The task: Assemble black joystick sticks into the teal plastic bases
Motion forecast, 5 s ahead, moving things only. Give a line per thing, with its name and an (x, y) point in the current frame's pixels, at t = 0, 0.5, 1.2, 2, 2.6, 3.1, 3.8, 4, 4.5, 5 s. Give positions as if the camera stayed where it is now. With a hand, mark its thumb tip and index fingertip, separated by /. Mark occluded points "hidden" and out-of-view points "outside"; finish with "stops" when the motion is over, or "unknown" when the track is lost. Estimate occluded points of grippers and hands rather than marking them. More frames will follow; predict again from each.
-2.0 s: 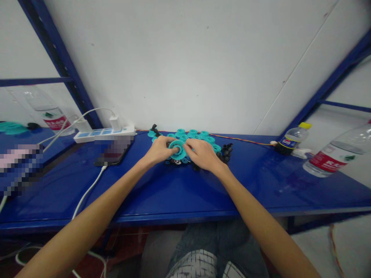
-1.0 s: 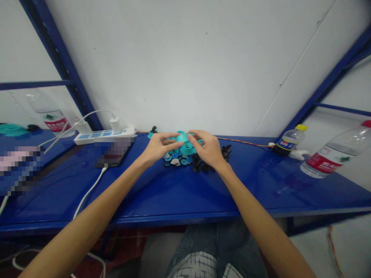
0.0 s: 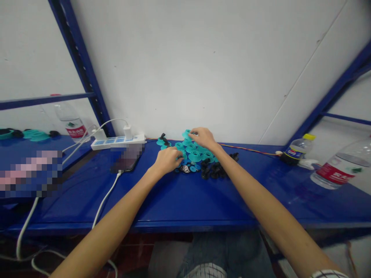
teal plastic base: (187, 135) (176, 141) (180, 140) stops
teal plastic base: (164, 148) (164, 148) (169, 148) (172, 149) (182, 152) (181, 153) (182, 154) (184, 153) (180, 150) (180, 150)
black joystick stick: (167, 144) (167, 144) (168, 147) (174, 146) (185, 148) (185, 149) (188, 150) (190, 151) (188, 146) (185, 146)
left hand: (183, 159)/(182, 159) (182, 161)/(180, 163) (177, 149)/(174, 147) (180, 155)/(175, 146) (194, 157)/(189, 141) (194, 158)/(189, 147) (195, 159)/(189, 150) (193, 158)/(189, 148) (189, 153)/(185, 146) (191, 153)/(184, 147)
right hand: (190, 135)/(189, 135) (176, 140)/(177, 139) (193, 143)/(191, 142) (193, 146)/(193, 147) (190, 143)/(194, 152) (189, 143)/(195, 154) (190, 143)/(192, 150) (188, 145)/(196, 154) (188, 148)/(185, 147) (191, 146)/(188, 142)

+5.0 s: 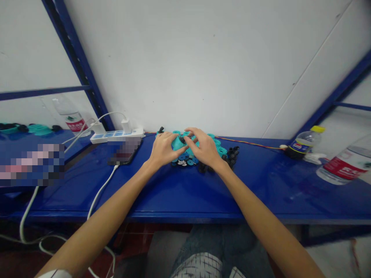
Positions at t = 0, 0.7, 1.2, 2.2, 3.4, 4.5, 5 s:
left hand: (187, 146)/(181, 140) (188, 151)/(184, 144) stops
right hand: (187, 138)/(184, 134) (185, 141)/(185, 133) (187, 144)/(183, 143) (187, 139)/(186, 142) (186, 140)/(187, 137) (185, 144)/(185, 145) (185, 141)/(185, 143)

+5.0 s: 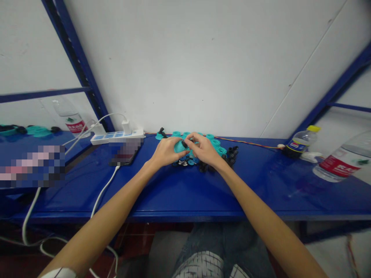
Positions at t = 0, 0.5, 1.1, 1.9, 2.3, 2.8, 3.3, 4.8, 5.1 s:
teal plastic base: (180, 147) (180, 147) (180, 148) (180, 148) (179, 148) (176, 144) (179, 148) (186, 150) (187, 147)
black joystick stick: (185, 144) (185, 143) (191, 139) (235, 138) (229, 146) (230, 148) hidden hidden hidden
left hand: (188, 151)/(184, 144) (189, 151)/(185, 142) (188, 152)/(184, 142) (187, 152)/(183, 142) (187, 152)/(183, 142) (186, 146)/(180, 138) (185, 135)/(184, 148) (191, 150)/(189, 150) (191, 141)/(188, 146)
right hand: (186, 141)/(186, 143) (190, 142)/(187, 141) (194, 137)/(193, 137) (235, 136)/(238, 136) (227, 142)/(229, 144) (227, 137)/(228, 138) (183, 152)/(187, 152) (193, 150)/(200, 156) (194, 147)/(201, 154)

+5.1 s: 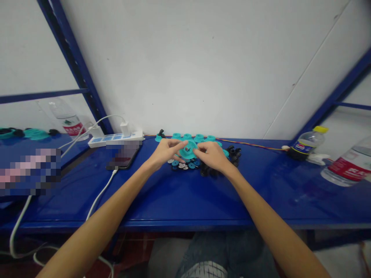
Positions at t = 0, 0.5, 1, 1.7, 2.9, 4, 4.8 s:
teal plastic base: (188, 150) (169, 140) (167, 151) stops
left hand: (191, 143)/(189, 149) (175, 134)/(172, 135) (167, 151)/(166, 151) (167, 142)/(167, 141) (172, 142)/(170, 140) (172, 145)/(170, 138) (165, 138)/(166, 137)
right hand: (195, 150)/(203, 157) (195, 141)/(195, 143) (194, 142)/(197, 151) (194, 144)/(197, 152) (194, 146)/(197, 155) (192, 148)/(197, 157) (191, 149)/(197, 158)

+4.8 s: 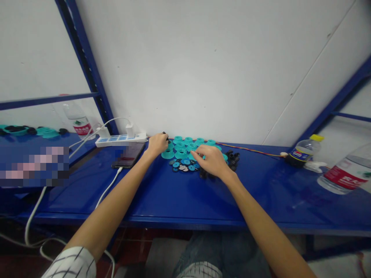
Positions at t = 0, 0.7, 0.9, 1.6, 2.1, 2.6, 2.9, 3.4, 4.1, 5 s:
teal plastic base: (164, 145) (183, 147) (184, 148) (189, 150) (191, 148) (189, 149) (187, 147) (185, 146) (187, 149) (187, 149)
black joystick stick: hidden (188, 141) (190, 141) (200, 143) (199, 144) (195, 146) (193, 145) (193, 142) (195, 147) (195, 147)
left hand: (167, 141)/(168, 140) (189, 142)/(189, 140) (191, 143)/(192, 141) (196, 155)/(196, 144) (196, 155)/(194, 140) (194, 153)/(192, 142) (190, 151)/(191, 141) (189, 150)/(191, 139) (188, 154)/(192, 143) (194, 156)/(193, 143)
right hand: (191, 152)/(196, 160) (193, 149)/(195, 139) (192, 150)/(193, 141) (194, 147)/(195, 147) (202, 140)/(204, 153) (197, 143)/(202, 155) (196, 144)/(198, 153) (196, 144)/(193, 145) (195, 146)/(195, 146) (198, 144)/(195, 141)

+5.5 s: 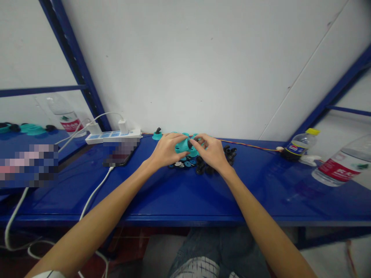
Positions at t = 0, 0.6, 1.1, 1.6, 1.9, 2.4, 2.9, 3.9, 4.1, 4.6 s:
left hand: (188, 152)/(189, 140) (192, 153)/(190, 140) (190, 154)/(191, 140) (187, 153)/(190, 141) (189, 155)/(188, 144) (188, 152)/(189, 140) (187, 152)/(186, 139) (191, 154)/(193, 141) (190, 153)/(191, 141) (187, 145)/(183, 134)
right hand: (191, 141)/(192, 139) (192, 140)/(191, 142) (194, 140)/(193, 143) (194, 145)/(191, 140) (195, 147)/(190, 149) (192, 142)/(190, 143) (193, 143)/(189, 141) (195, 142)/(193, 136) (194, 143)/(190, 137) (195, 145)/(191, 139)

